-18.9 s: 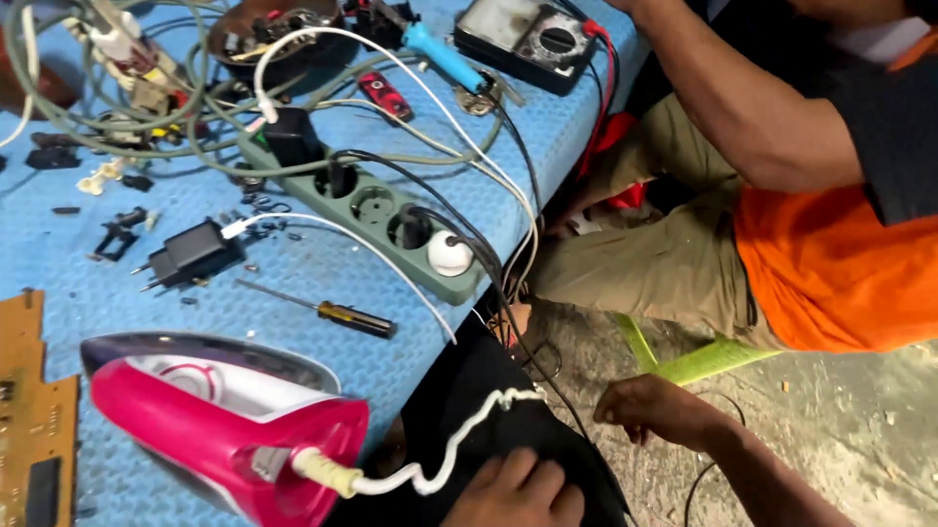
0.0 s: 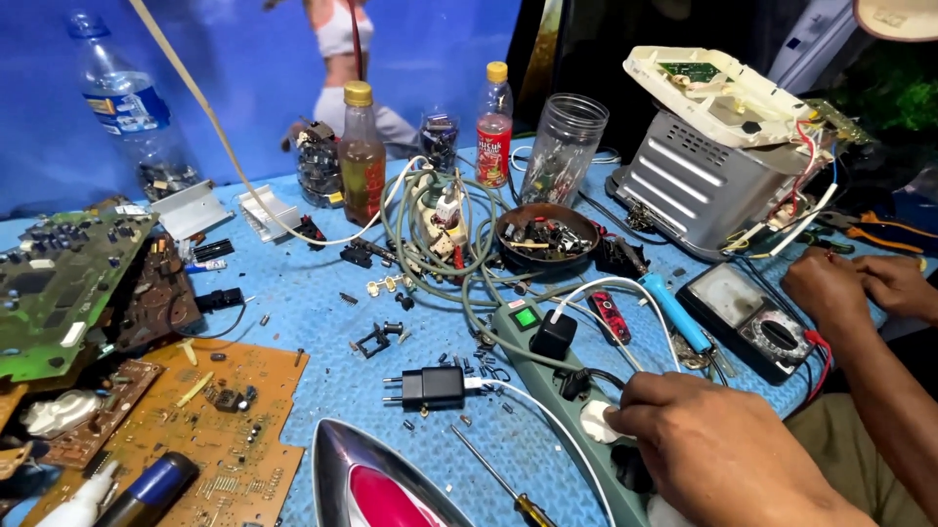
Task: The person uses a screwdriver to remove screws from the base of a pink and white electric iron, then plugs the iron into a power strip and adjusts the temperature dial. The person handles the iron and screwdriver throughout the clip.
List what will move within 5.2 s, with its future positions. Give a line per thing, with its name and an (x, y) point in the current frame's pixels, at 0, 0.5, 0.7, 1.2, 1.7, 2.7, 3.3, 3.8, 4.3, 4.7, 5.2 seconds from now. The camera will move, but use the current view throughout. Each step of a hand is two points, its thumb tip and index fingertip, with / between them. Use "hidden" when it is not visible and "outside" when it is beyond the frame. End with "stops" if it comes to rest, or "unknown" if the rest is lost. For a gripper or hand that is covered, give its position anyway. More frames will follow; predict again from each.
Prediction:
pink and white electric iron: (388, 495) (388, 495) (388, 495) outside outside stops
white power plug with cord: (598, 422) (604, 427) (593, 450) (593, 450) hidden hidden hidden hidden hidden hidden hidden
right hand: (638, 428)/(610, 431) (659, 435)/(607, 424) (572, 506)/(547, 483) outside/(368, 424) outside/(352, 430) outside/(358, 431) outside/(363, 432) outside/(361, 433) outside/(359, 448) outside/(360, 437) outside/(365, 429)

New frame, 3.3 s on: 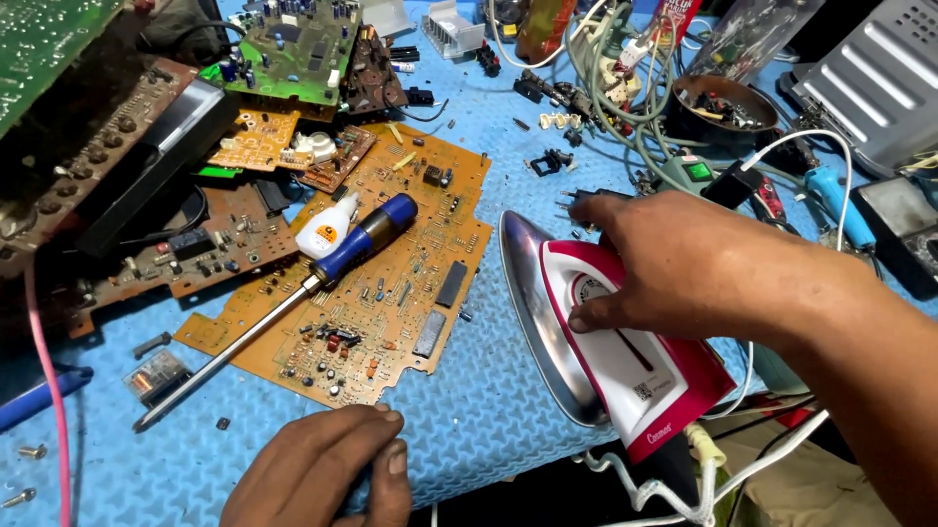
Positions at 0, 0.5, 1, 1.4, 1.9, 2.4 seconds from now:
right hand: (573, 324)/(580, 203) (575, 323)/(577, 204) (578, 326)/(575, 215) (574, 322)/(578, 205) (562, 304)/(580, 202) (560, 307)/(581, 199)

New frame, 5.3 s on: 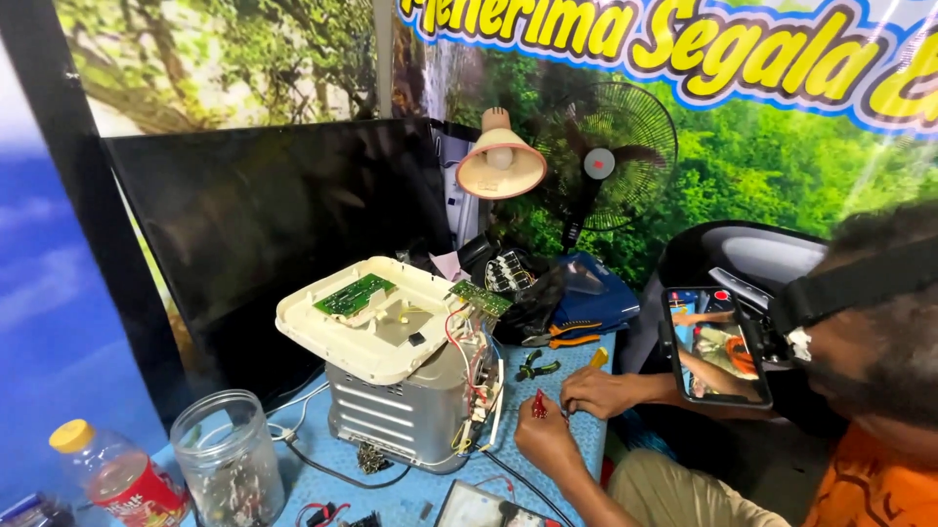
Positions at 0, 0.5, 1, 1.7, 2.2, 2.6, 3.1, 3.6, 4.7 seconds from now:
right hand: (549, 404)/(547, 402) (565, 372)/(570, 382) outside unknown

